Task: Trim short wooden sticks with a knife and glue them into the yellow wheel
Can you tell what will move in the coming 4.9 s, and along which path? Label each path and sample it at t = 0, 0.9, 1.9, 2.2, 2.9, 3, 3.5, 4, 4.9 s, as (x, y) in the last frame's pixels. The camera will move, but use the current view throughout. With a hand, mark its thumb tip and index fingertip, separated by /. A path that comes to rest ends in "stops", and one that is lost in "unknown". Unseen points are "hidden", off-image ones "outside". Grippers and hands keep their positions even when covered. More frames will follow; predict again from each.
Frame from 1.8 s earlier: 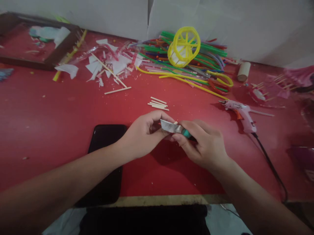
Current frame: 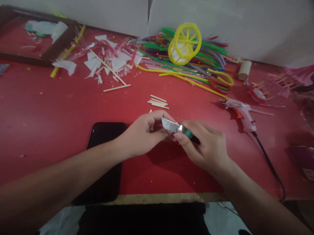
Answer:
green-handled utility knife: (187, 133) (189, 139) (217, 120) (194, 129) (183, 130) (183, 131) (185, 130) (186, 129) (185, 131)
left hand: (176, 133)/(174, 130) (177, 136)/(175, 135) (180, 126)/(174, 130) (177, 125)/(175, 128) (172, 131)/(171, 127) (171, 131)/(171, 126) (169, 129)/(172, 126) (166, 128)/(173, 125) (164, 129)/(171, 129)
right hand: (177, 136)/(179, 129) (178, 143)/(180, 136) (217, 115)/(213, 117) (183, 131)/(183, 127) (173, 132)/(178, 134) (172, 132)/(177, 134) (175, 131)/(178, 133) (174, 130)/(178, 133) (173, 134)/(178, 136)

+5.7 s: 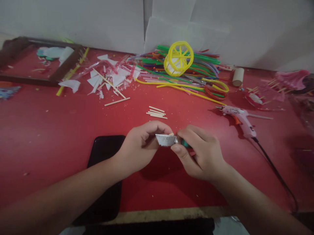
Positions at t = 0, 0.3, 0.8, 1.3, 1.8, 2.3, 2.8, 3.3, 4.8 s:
green-handled utility knife: (184, 142) (184, 142) (185, 142) (186, 145) (192, 133) (184, 143) (183, 143) (194, 139) (184, 144)
short wooden stick: (171, 134) (171, 135) (170, 137) (170, 138) (169, 141) (170, 133) (170, 135) (172, 140) (171, 136)
left hand: (165, 141)/(169, 140) (167, 141)/(169, 139) (164, 141)/(170, 139) (160, 141)/(171, 142) (162, 139)/(168, 144) (159, 138)/(169, 136) (156, 140)/(169, 138) (170, 138)/(172, 147) (161, 140)/(169, 140)
right hand: (172, 145)/(178, 147) (173, 145)/(179, 147) (174, 144)/(179, 146) (174, 148)/(181, 150) (183, 131)/(188, 137) (171, 145)/(178, 147) (172, 146)/(179, 149) (181, 140)/(184, 144) (171, 147)/(179, 148)

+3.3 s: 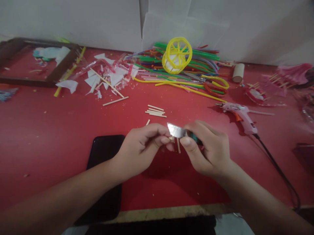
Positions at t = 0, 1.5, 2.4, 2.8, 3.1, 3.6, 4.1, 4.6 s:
green-handled utility knife: (193, 137) (184, 142) (186, 147) (186, 145) (186, 143) (185, 141) (183, 143) (183, 143)
left hand: (169, 137)/(171, 145) (160, 139)/(169, 139) (158, 141)/(169, 144) (158, 141)/(169, 142) (160, 139)/(168, 143) (165, 135)/(167, 135) (160, 138)/(170, 137) (159, 139)/(170, 138)
right hand: (181, 138)/(183, 142) (171, 146)/(179, 146) (171, 152)/(179, 150) (171, 148)/(181, 149) (177, 139)/(184, 142) (171, 142)/(178, 144) (171, 144)/(176, 147) (170, 145)/(177, 148)

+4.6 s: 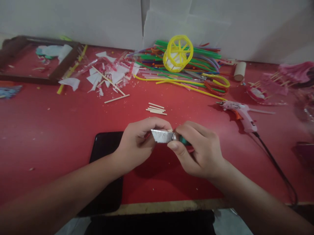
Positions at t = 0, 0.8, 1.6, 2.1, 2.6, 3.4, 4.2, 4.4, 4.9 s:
green-handled utility knife: (182, 139) (183, 140) (184, 139) (183, 140) (185, 141) (197, 124) (194, 121) (198, 121) (204, 120)
short wooden stick: (170, 131) (170, 133) (170, 131) (169, 132) (168, 134) (163, 124) (169, 130) (168, 129) (163, 124)
left hand: (159, 135)/(170, 134) (157, 137)/(169, 140) (159, 134)/(169, 134) (158, 135)/(168, 135) (159, 137)/(168, 137) (161, 126)/(162, 128) (169, 130)/(173, 135) (169, 129)/(173, 127) (165, 123)/(162, 117)
right hand: (170, 141)/(177, 144) (170, 141)/(179, 144) (171, 142)/(179, 143) (170, 142)/(179, 143) (169, 145)/(180, 145) (188, 121)/(193, 130) (182, 123)/(186, 121) (182, 121)/(190, 117) (190, 119)/(194, 116)

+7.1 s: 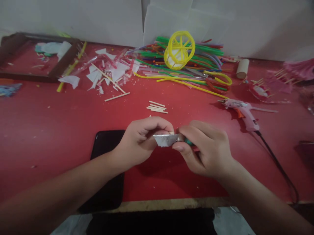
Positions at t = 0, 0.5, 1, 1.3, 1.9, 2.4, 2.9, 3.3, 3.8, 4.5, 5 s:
green-handled utility knife: (187, 140) (186, 138) (184, 139) (185, 138) (190, 132) (195, 136) (194, 138) (200, 138) (206, 147) (198, 147) (201, 137)
short wooden stick: (172, 133) (172, 130) (172, 131) (172, 131) (171, 138) (156, 118) (160, 127) (158, 127) (170, 130) (174, 137) hidden
short wooden stick: (180, 138) (180, 138) (180, 138) (180, 138) (180, 138) (180, 138) (179, 138) (180, 138) (181, 145) stops
left hand: (167, 133)/(170, 140) (165, 131)/(170, 132) (164, 133)/(171, 135) (161, 135)/(171, 136) (166, 135)/(169, 142) (158, 114)/(162, 112) (163, 121)/(164, 118) (163, 119)/(163, 115) (168, 130)/(171, 130) (168, 133)/(174, 138) (163, 130)/(167, 128)
right hand: (175, 141)/(181, 140) (174, 140)/(177, 139) (171, 143)/(177, 142) (172, 143)/(177, 141) (182, 131)/(185, 132) (179, 154)/(179, 129) (181, 148)/(179, 132) (180, 151)/(181, 129) (186, 132)/(182, 132) (185, 138)/(181, 141) (186, 145)/(182, 130)

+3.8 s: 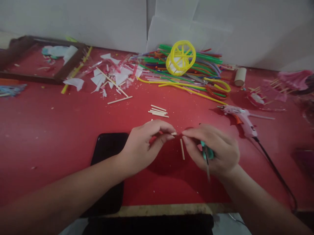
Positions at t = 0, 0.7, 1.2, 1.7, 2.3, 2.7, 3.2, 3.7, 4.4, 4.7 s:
green-handled utility knife: (207, 152) (199, 151) (201, 141) (195, 145) (199, 151) (200, 151) (196, 141) (190, 140) (191, 144) (193, 144)
short wooden stick: (172, 134) (175, 142) hidden hidden hidden hidden hidden hidden hidden hidden
short wooden stick: (183, 149) (183, 149) (183, 149) (183, 149) (177, 144) (171, 138) (171, 136) (177, 133) (176, 137) (175, 138)
left hand: (170, 134)/(173, 134) (170, 137)/(176, 142) (164, 134)/(168, 132) (161, 133)/(165, 131) (176, 137)/(172, 131) (178, 137)/(172, 134) (178, 135)/(173, 133) (176, 142)/(177, 139) (172, 141)/(173, 143) (166, 143)/(174, 145)
right hand: (187, 136)/(183, 137) (186, 142)/(182, 145) (186, 149)/(183, 134) (180, 165)/(184, 140) (176, 154)/(182, 135) (173, 154)/(184, 131) (181, 155)/(185, 131) (178, 142)/(185, 143) (179, 147)/(186, 147) (178, 148)/(188, 149)

